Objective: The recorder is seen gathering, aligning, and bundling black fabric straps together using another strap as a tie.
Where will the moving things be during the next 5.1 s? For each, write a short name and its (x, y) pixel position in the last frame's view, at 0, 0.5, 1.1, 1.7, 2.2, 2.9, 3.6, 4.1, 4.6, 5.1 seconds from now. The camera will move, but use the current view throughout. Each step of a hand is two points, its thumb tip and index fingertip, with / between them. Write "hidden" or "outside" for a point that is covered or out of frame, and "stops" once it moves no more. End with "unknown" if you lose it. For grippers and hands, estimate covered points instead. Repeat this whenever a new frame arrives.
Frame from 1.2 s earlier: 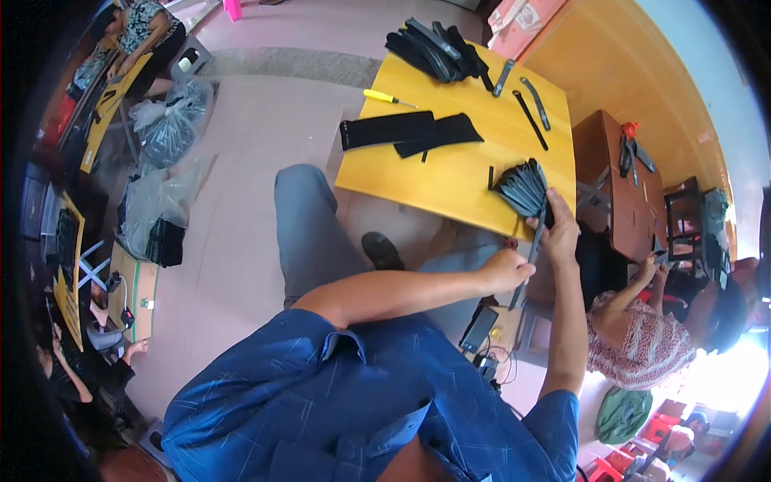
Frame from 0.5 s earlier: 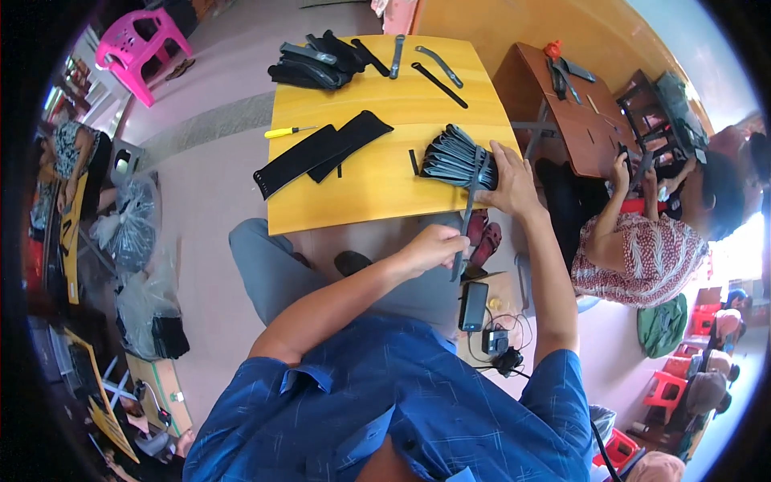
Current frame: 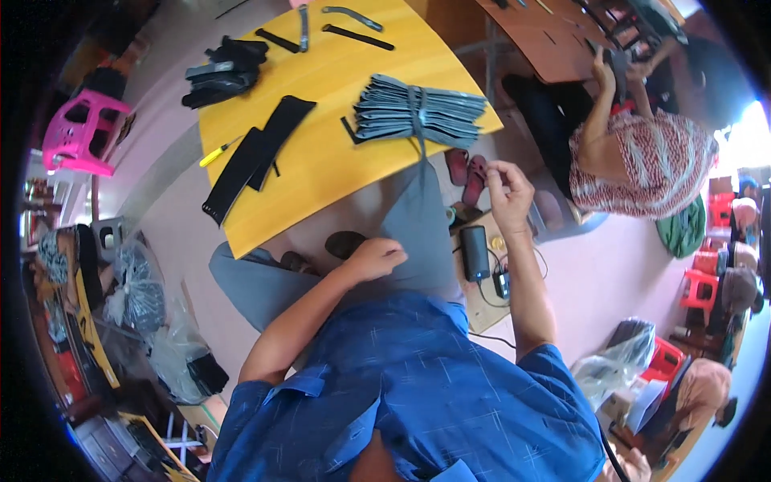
red bag: hidden hidden hidden hidden hidden hidden hidden (369, 223) (341, 235) (366, 240)
left hand: (407, 257)/(399, 263) (374, 274)/(374, 279) (367, 266)/(369, 273) (354, 269)/(357, 274) (318, 215)/(317, 210) (318, 139)/(314, 134) (351, 147)/(349, 141) (361, 205)/(356, 200) (357, 252)/(359, 257) (342, 248)/(342, 253)
right hand: (491, 170)/(489, 166) (487, 208)/(484, 206) (510, 217)/(501, 219) (429, 206)/(429, 206) (411, 207)/(413, 202) (420, 213)/(422, 212) (424, 212)/(426, 205) (378, 216)/(381, 217) (357, 233)/(361, 242) (373, 238)/(375, 230)

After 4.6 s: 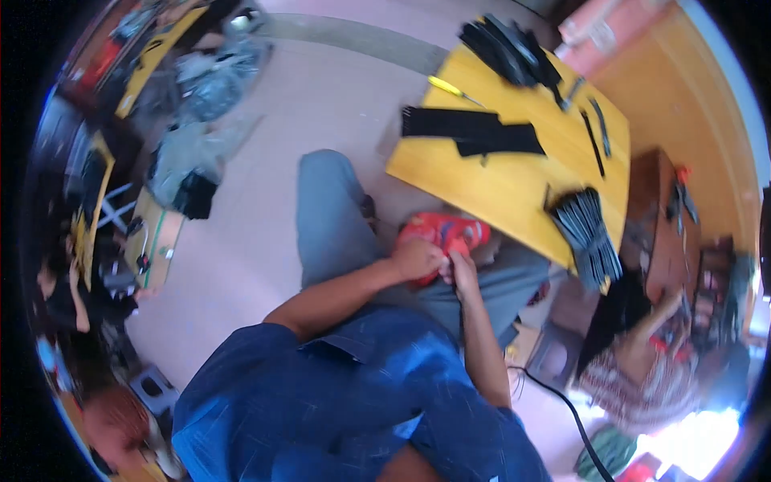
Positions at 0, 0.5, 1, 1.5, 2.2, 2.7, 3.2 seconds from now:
red bag: (441, 239) (449, 260) (445, 238) (417, 243) (407, 247) (405, 240) (432, 228)
left hand: (444, 264)/(436, 266) (432, 247)/(426, 249) (425, 250)/(417, 243) (447, 263)/(449, 256) (421, 252)/(424, 246) (415, 243)/(417, 236) (423, 228)/(422, 222)
right hand: (451, 249)/(445, 257) (452, 263)/(458, 259) (466, 274)/(468, 271) (444, 286)/(445, 286) (417, 294)/(419, 288) (428, 284)/(430, 274) (475, 262)/(472, 250)

